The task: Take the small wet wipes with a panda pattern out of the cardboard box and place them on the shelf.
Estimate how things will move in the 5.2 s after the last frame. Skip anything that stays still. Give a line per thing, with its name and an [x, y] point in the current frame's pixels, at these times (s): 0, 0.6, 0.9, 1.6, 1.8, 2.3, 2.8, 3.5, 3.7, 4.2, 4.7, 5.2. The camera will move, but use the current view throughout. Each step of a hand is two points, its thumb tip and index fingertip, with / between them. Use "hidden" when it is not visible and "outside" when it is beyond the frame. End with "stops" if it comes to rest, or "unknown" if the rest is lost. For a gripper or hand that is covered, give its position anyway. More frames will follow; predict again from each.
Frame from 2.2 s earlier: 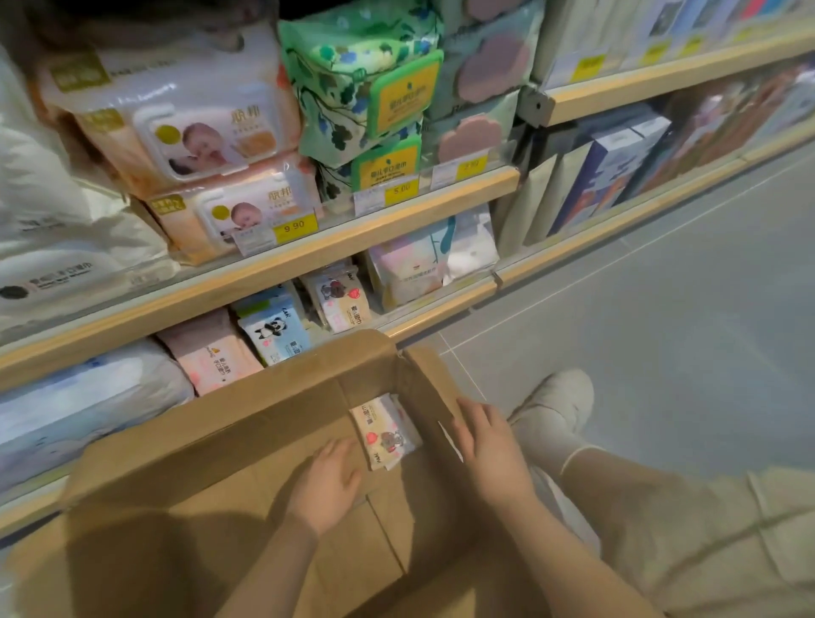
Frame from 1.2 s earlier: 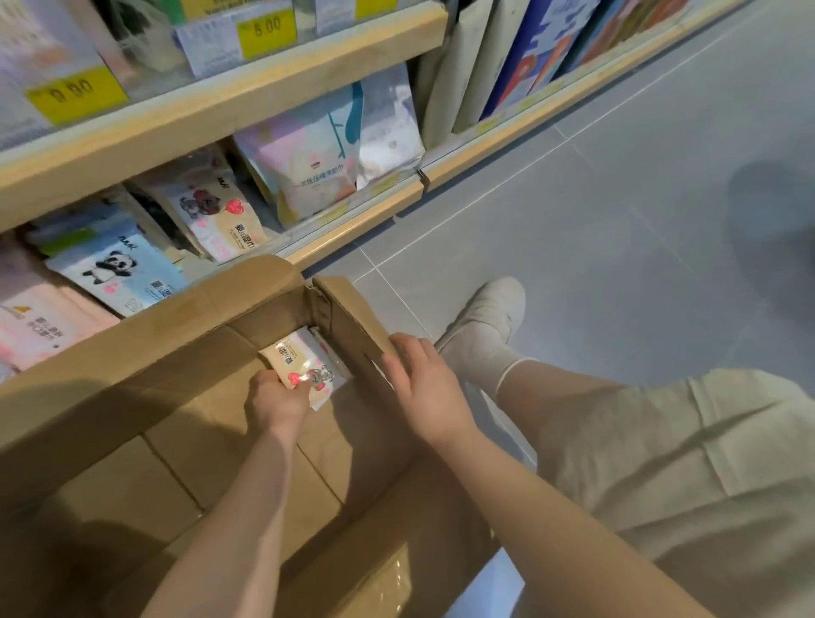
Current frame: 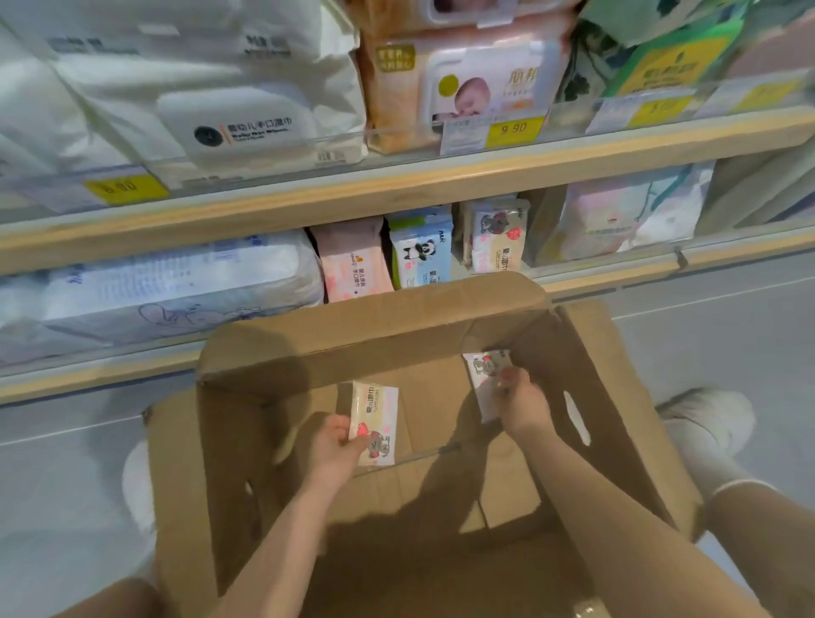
small cream wet wipes pack: [373, 423] [406, 408] [427, 336] [438, 304] [451, 302] [532, 217] [496, 238] [486, 228] [494, 229] [496, 225] [503, 225] [506, 235]
small cream wet wipes pack: [488, 382] [485, 368] [528, 273] [501, 243] [498, 237] [496, 252] hidden hidden hidden hidden hidden hidden
left hand: [373, 438]/[357, 430] [400, 427]/[386, 417] [419, 359]/[402, 344] [420, 318]/[412, 305] [434, 315]/[425, 306] [465, 307]/[469, 296] [487, 274]/[461, 244] [471, 234]/[463, 228] [482, 236]/[468, 216] [494, 225]/[482, 239] [495, 221]/[488, 239] [405, 275]/[383, 251]
right hand: [501, 394]/[512, 376] [505, 373]/[509, 365] [544, 279]/[542, 275] [521, 235]/[523, 237] [527, 244]/[531, 236] [548, 234]/[541, 223] [508, 251]/[527, 243] [509, 236]/[502, 233] [520, 237]/[525, 221] [513, 226]/[506, 218] [514, 227]/[514, 225] [479, 259]/[485, 227]

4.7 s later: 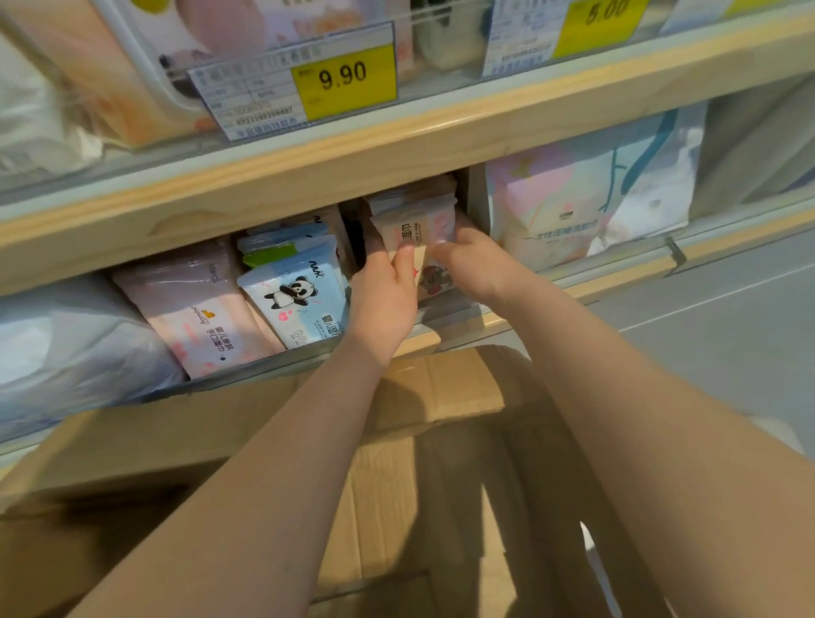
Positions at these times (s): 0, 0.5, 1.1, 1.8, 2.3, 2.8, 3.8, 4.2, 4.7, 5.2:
small cream wet wipes pack: [418, 242] [424, 260] stops
small blue panda wipes pack: [297, 297] [297, 297] [327, 282] [327, 283] [338, 286] stops
small pink wipes pack: [201, 316] [201, 316] [201, 316] [201, 316] [204, 311] [221, 311] [212, 320] stops
left hand: [405, 239]/[404, 263] [275, 332]/[246, 300] [311, 292]/[281, 278] [303, 321]/[294, 301] [219, 379]/[189, 330] [233, 381]/[213, 349] [257, 361]/[249, 324] [259, 353]/[259, 305] unknown
right hand: [432, 243]/[433, 241] [366, 301]/[379, 250] [338, 270]/[350, 286] [342, 277]/[359, 264] [231, 322]/[247, 318] [250, 326]/[253, 299] [350, 329]/[334, 302] [380, 329]/[366, 278] unknown

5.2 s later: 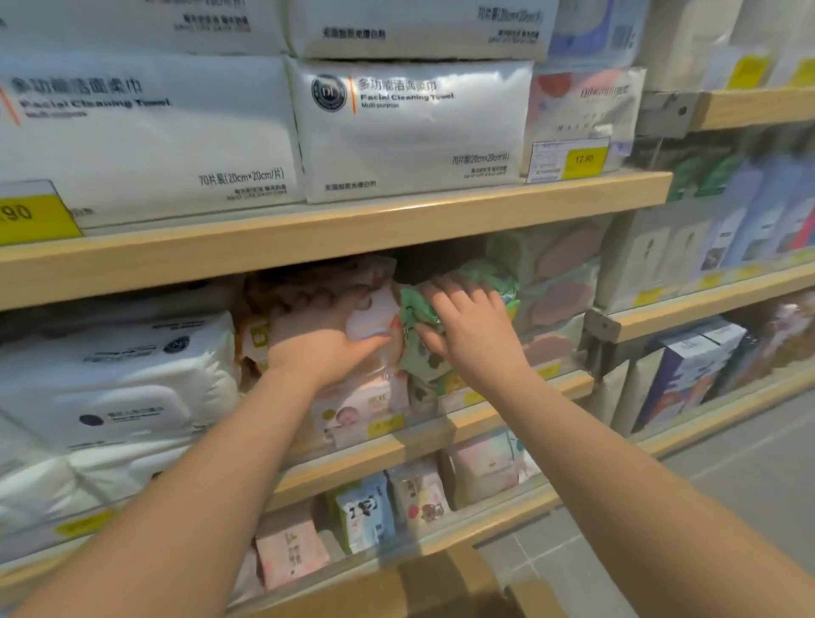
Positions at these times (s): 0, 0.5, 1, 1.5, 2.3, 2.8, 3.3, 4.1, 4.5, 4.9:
orange baby wipes pack: [325, 329] [323, 331] [326, 328] [325, 325] [345, 334] [366, 342] stops
large white baby wipes pack: [127, 389] [127, 389] [127, 389] [127, 389] [153, 375] [184, 371] [188, 369] [224, 368] stops
left hand: [398, 331]/[350, 326] [382, 324]/[346, 318] [385, 330]/[348, 338] [386, 334]/[349, 318] [214, 353]/[187, 323] outside outside outside outside outside
right hand: [420, 327]/[433, 301] [408, 291]/[421, 269] [410, 321]/[424, 267] [416, 358]/[431, 279] [251, 360]/[291, 344] [12, 429]/[41, 352] outside/[54, 365] outside outside outside

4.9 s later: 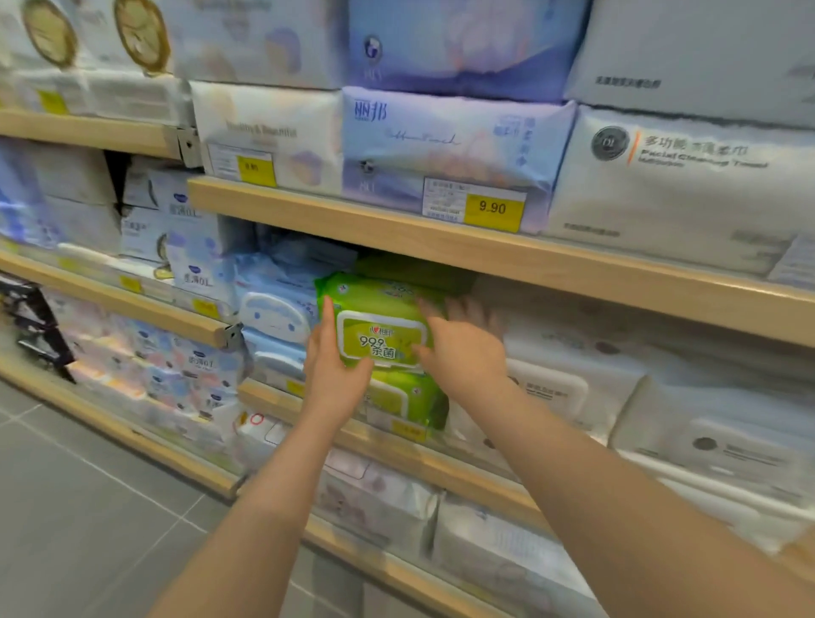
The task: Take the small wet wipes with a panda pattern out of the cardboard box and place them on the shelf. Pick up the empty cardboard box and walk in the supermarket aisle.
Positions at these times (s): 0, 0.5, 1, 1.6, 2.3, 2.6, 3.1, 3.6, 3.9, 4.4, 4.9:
large white baby wipes pack: [732, 440] [732, 440] [732, 440] [732, 440] [700, 413] [724, 419] [750, 431] [750, 431] [750, 431] [750, 431] hidden
large white sanitary wipes pack: [554, 376] [554, 376] [543, 359] [561, 364] [542, 368] [542, 368] [542, 368] [542, 368] [542, 368] [542, 368] hidden
left hand: [368, 353]/[326, 293] [367, 346]/[345, 275] [451, 325]/[451, 298] [568, 365]/[538, 335] [788, 531]/[804, 408] [807, 517]/outside outside outside outside outside/[694, 542] unknown
right hand: [414, 334]/[418, 289] [422, 312]/[422, 299] [510, 372]/[518, 333] [591, 422]/[589, 367] outside outside outside outside outside unknown

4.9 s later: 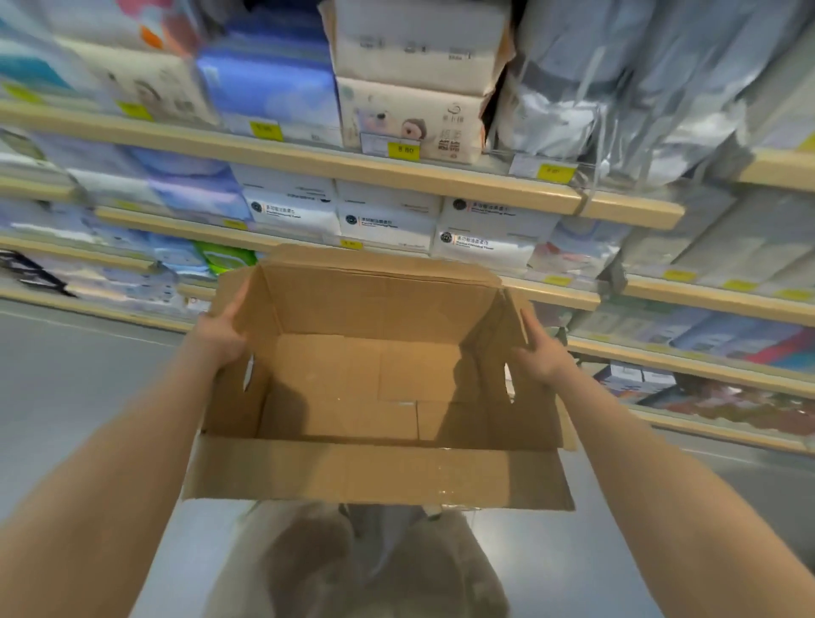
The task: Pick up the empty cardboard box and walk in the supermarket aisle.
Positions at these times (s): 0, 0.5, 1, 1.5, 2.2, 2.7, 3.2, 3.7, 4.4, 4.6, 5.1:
open cardboard box: [379, 389] [276, 377] [148, 365] [43, 341] outside outside outside outside outside outside outside
left hand: [245, 330]/[242, 278] [58, 393]/[21, 351] outside outside outside outside outside outside outside outside outside
right hand: [514, 349]/[525, 305] [371, 276]/[362, 231] [174, 216]/[149, 174] [42, 162]/[9, 116] outside outside outside outside outside outside outside

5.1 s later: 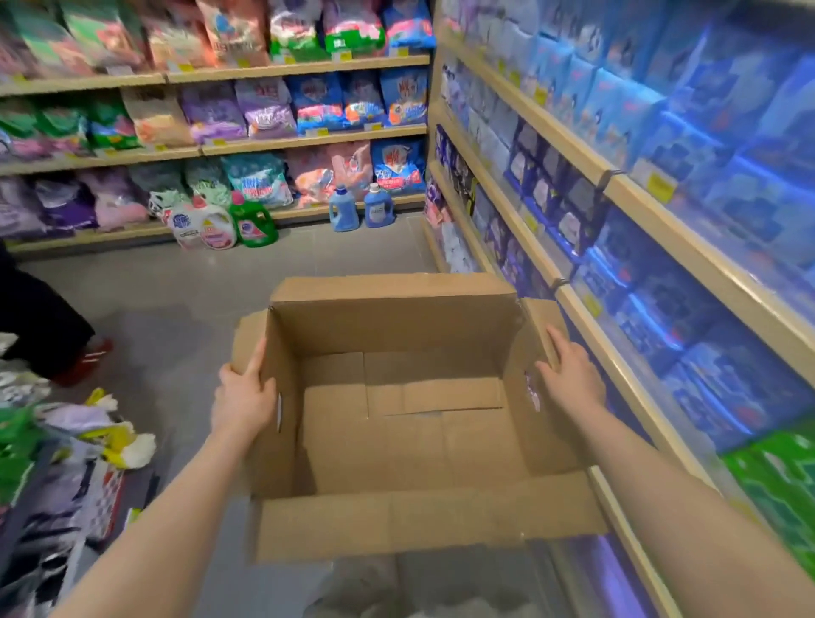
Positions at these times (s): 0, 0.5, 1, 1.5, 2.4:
open cardboard box: [407, 414] [394, 268] [362, 190] [346, 153] [358, 219]
left hand: [270, 374]/[260, 331] [304, 236]/[300, 207] [290, 169]/[286, 145] [294, 138]/[292, 121] [320, 220]/[319, 208]
right hand: [540, 362]/[550, 327] [490, 244]/[503, 221] [434, 171]/[444, 157] [404, 143]/[416, 133] [395, 214]/[402, 211]

